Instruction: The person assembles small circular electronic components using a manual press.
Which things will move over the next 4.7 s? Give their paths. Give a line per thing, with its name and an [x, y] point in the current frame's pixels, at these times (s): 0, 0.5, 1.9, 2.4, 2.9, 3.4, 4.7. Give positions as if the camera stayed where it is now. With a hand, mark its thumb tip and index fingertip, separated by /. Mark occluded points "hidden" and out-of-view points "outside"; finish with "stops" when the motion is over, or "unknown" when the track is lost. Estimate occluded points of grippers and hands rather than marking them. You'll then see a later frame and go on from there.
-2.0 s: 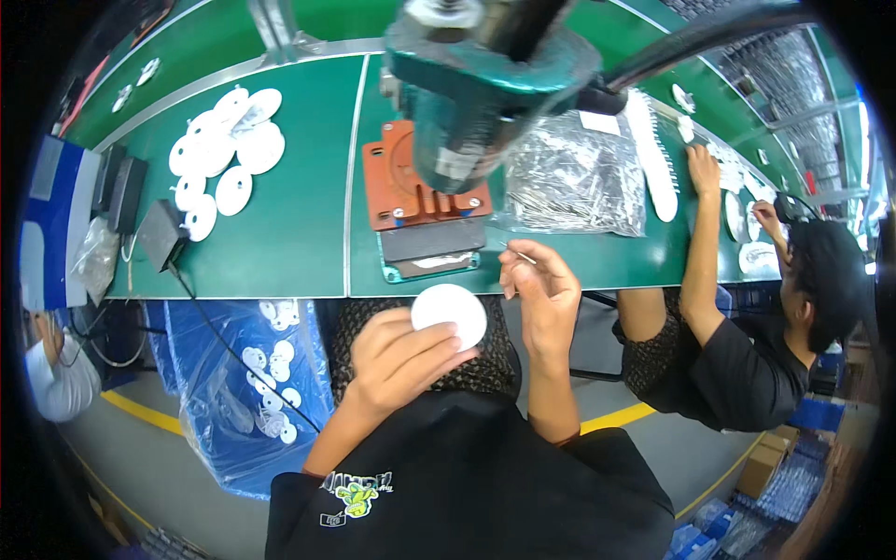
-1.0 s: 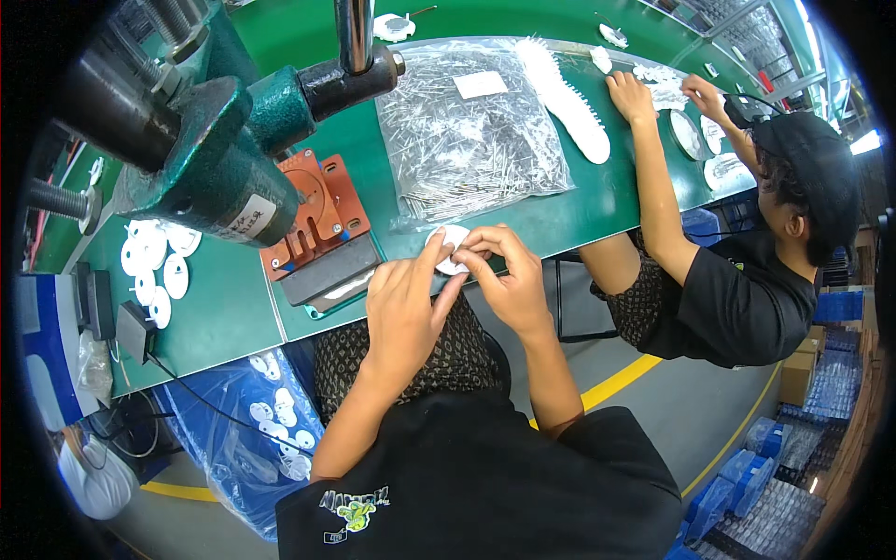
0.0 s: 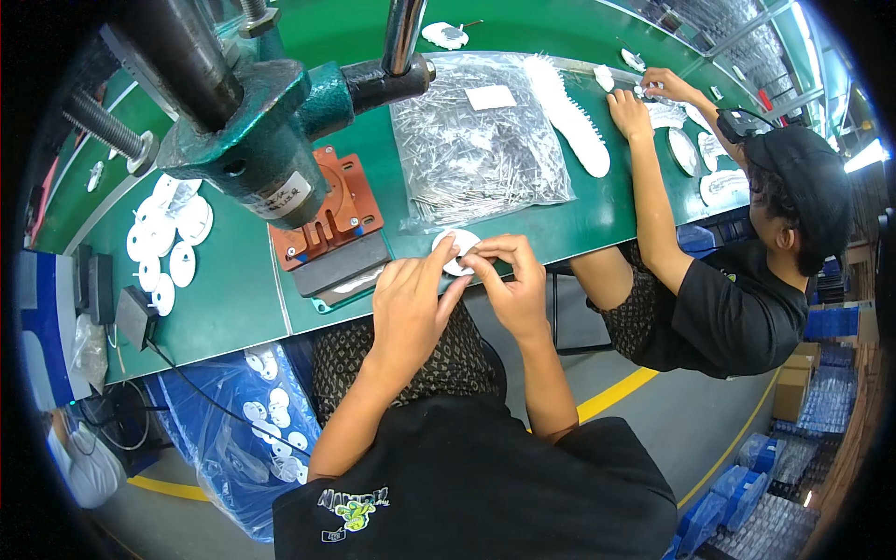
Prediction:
white plastic disc: [456, 252] [456, 254] [321, 193] [328, 208] [369, 348] [602, 187] [599, 166]
steel press lever with red knob: [405, 28] [405, 28] [499, 249] outside stops
left hand: [461, 282]/[452, 235] [458, 281]/[451, 239] [351, 228]/[320, 165] [344, 230]/[327, 193] [407, 362]/[369, 318] [187, 289]/[171, 269] [193, 272]/[175, 255]
right hand: [464, 262]/[476, 249] [463, 285]/[469, 261] [634, 438]/[543, 430] [423, 251]/[446, 237] [375, 328]/[395, 309] [580, 207]/[607, 194] [587, 180]/[597, 164]

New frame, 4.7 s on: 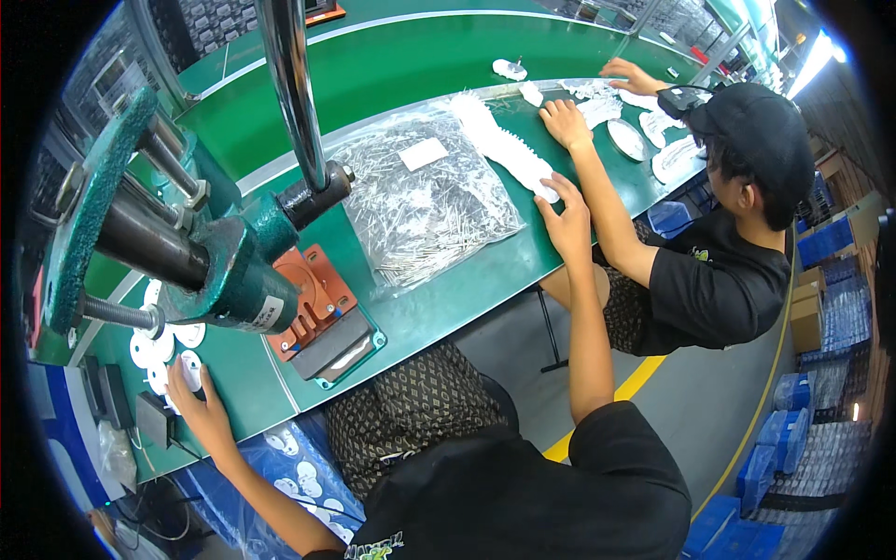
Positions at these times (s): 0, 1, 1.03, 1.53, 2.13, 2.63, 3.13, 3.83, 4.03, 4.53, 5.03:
white plastic disc: [189, 371] [180, 375] [180, 375] [247, 389] [296, 405] [440, 299] [437, 302] [438, 302] [434, 300] [447, 315] [299, 327]
thin metal pin: hidden hidden hidden hidden [454, 238] [476, 251] [458, 274] [444, 268] hidden hidden hidden
left hand: [197, 371]/[178, 358] [187, 379]/[178, 369] [185, 381]/[179, 373] [230, 382]/[224, 385] [326, 411]/[268, 383] [461, 318]/[426, 275] [451, 314]/[424, 273] [456, 319]/[430, 274] [456, 316]/[426, 266] [439, 336]/[441, 312] [295, 358]/[293, 342]
right hand: [538, 200]/[543, 182] [521, 208]/[538, 190] [499, 230]/[513, 213] [420, 259]/[425, 251] [453, 247]/[450, 242] [478, 254]/[475, 240] [454, 277]/[457, 273] [447, 268]/[448, 251] [445, 268]/[446, 241] [494, 253]/[482, 257] [484, 258]/[480, 261]

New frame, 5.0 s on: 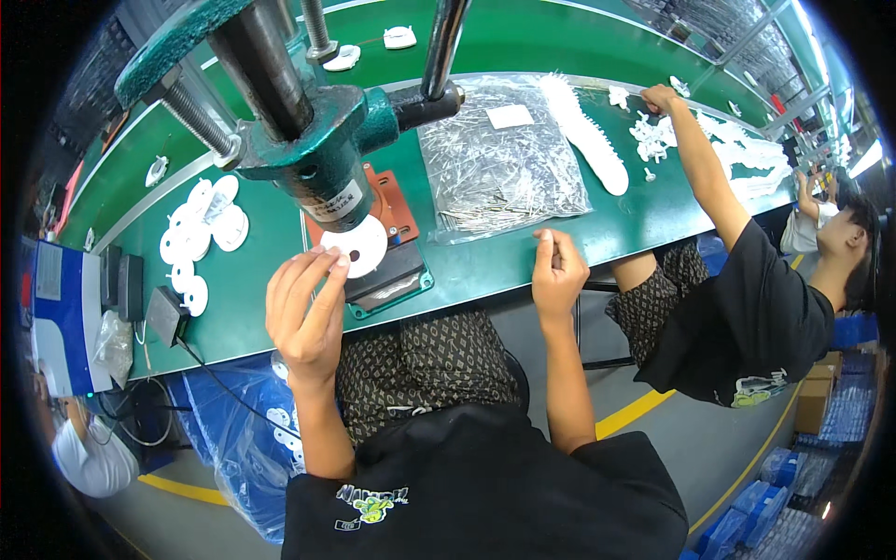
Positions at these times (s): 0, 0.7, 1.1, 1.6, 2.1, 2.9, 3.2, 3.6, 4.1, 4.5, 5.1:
white plastic disc: [354, 245] [360, 213] [368, 204] [352, 333] [636, 201] [618, 186] stops
white plastic disc: hidden hidden hidden hidden hidden hidden [200, 246] [198, 221] [294, 295] [504, 260] [502, 258]
steel press lever with red knob: [445, 42] outside [532, 236] outside stops
thin metal pin: hidden hidden hidden hidden hidden hidden hidden hidden [506, 241] [548, 235] [528, 246]
left hand: [338, 278]/[342, 260] [392, 242]/[339, 197] [389, 238]/[354, 181] [377, 344]/[346, 312] [228, 261]/[214, 257] [227, 252]/[221, 246] [222, 251]/[217, 250] [205, 238]/[211, 234] [308, 311]/[293, 274] [497, 265]/[495, 231] [493, 259]/[496, 229]

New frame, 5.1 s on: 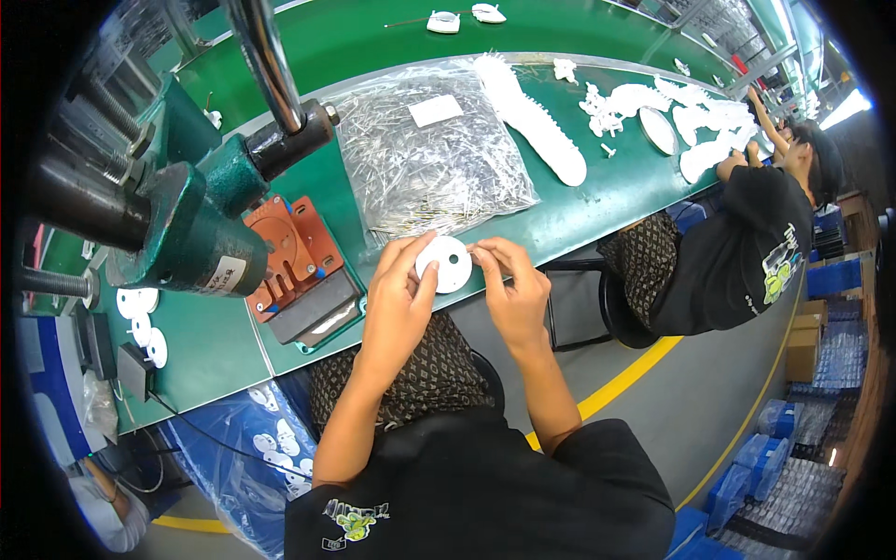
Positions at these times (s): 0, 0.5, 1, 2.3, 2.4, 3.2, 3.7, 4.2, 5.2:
white plastic disc: [444, 265] [436, 267] [307, 345] [291, 244] [286, 242] [468, 262] [575, 175] stops
white plastic disc: [190, 257] [190, 257] [190, 257] [190, 257] [190, 257] [190, 257] [189, 268] [187, 277] [235, 326]
steel press lever with red knob: [266, 59] [266, 59] [266, 59] [381, 333] [366, 322] outside stops
left hand: [434, 267]/[434, 234] [455, 278]/[441, 244] [330, 363]/[321, 354] [317, 264]/[276, 214] [312, 264]/[277, 221] [370, 360]/[377, 336] [216, 289]/[203, 266] [192, 266]/[178, 250] [198, 310]/[196, 302]
right hand: [479, 253]/[484, 242] [497, 252]/[479, 237] [491, 259]/[482, 252] [657, 415]/[535, 450] [732, 417]/[610, 449] [457, 286]/[495, 238] [553, 192]/[585, 161] [538, 182]/[575, 156] [412, 232]/[407, 215]

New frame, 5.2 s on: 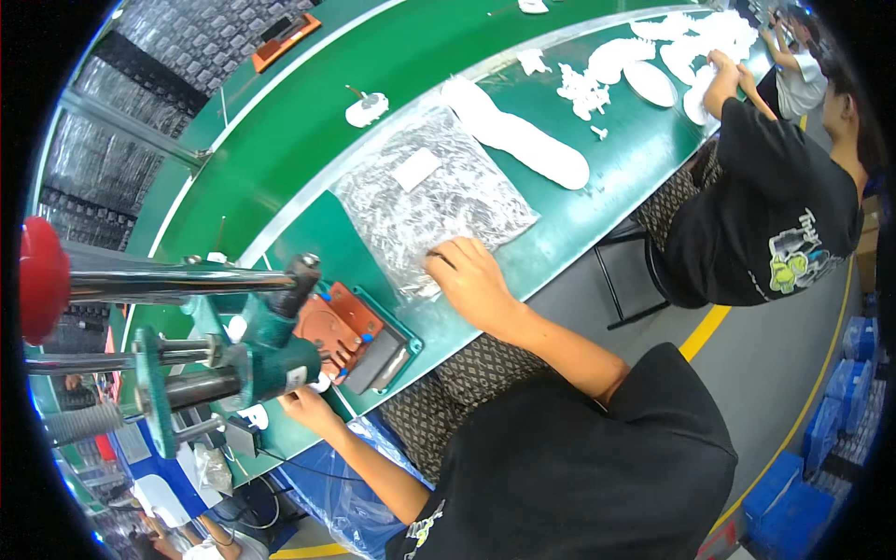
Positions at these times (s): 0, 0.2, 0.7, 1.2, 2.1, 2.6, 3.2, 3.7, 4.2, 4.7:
white plastic disc: [318, 381] [321, 382] [429, 365] [471, 281] [473, 285] [348, 352] [326, 317] [316, 300] [321, 289] [382, 376]
steel press lever with red knob: [168, 283] [168, 283] [168, 283] [168, 283] [168, 283] [168, 283] [168, 283] [208, 214] [285, 285] [269, 199]
thin metal pin: hidden [441, 268] [459, 283] [479, 291] hidden hidden hidden hidden hidden hidden
left hand: [284, 376]/[281, 369] [301, 385]/[293, 372] [441, 384]/[415, 375] [485, 302]/[460, 282] [485, 312]/[465, 288] [368, 368]/[348, 359] [359, 330]/[310, 317] [343, 317]/[299, 301] [337, 322]/[298, 308] [369, 410]/[376, 382]
right hand: [436, 276]/[426, 264] [446, 275]/[440, 257] [467, 286]/[463, 273] [487, 292]/[488, 281] [486, 318]/[482, 296] [425, 376]/[411, 306] [384, 363]/[372, 297] [52, 222]/[95, 203] [556, 519]/[344, 517] [392, 386]/[356, 353]

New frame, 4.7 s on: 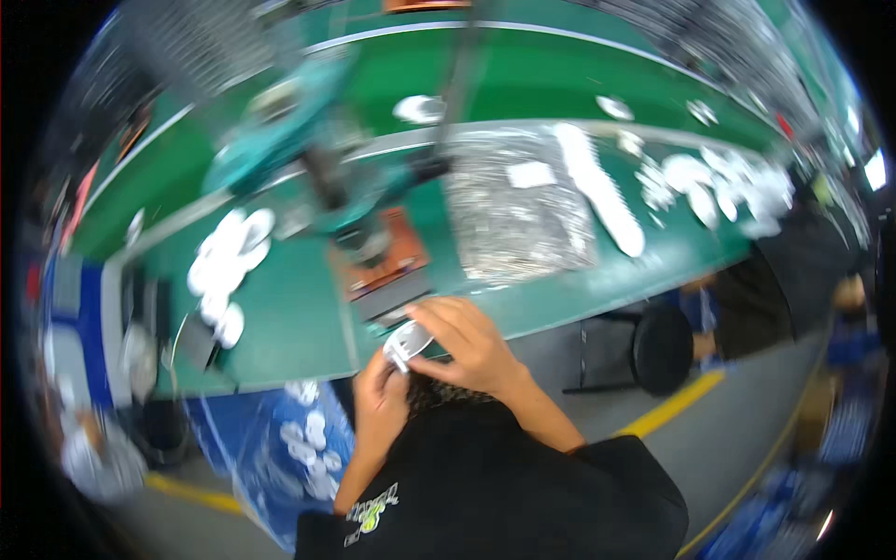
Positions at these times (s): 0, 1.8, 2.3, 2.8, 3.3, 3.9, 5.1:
white plastic disc: [409, 342] [626, 244] stops
white plastic disc: hidden hidden [295, 320] [313, 315] [357, 358] [369, 355] [386, 280]
thin metal pin: hidden [530, 264] [544, 263] [489, 301] [421, 348] [392, 355] hidden
left hand: [392, 368]/[400, 345] [332, 296]/[323, 266] [280, 304]/[272, 296] [333, 323]/[306, 294] [352, 369]/[360, 349] [367, 365]/[375, 346] [397, 312]/[393, 289]
right hand: [418, 355]/[418, 302] [533, 272]/[535, 264] [557, 263]/[554, 260] [489, 303]/[490, 293] [426, 344]/[419, 327] [399, 356]/[397, 345] [435, 345]/[428, 322]

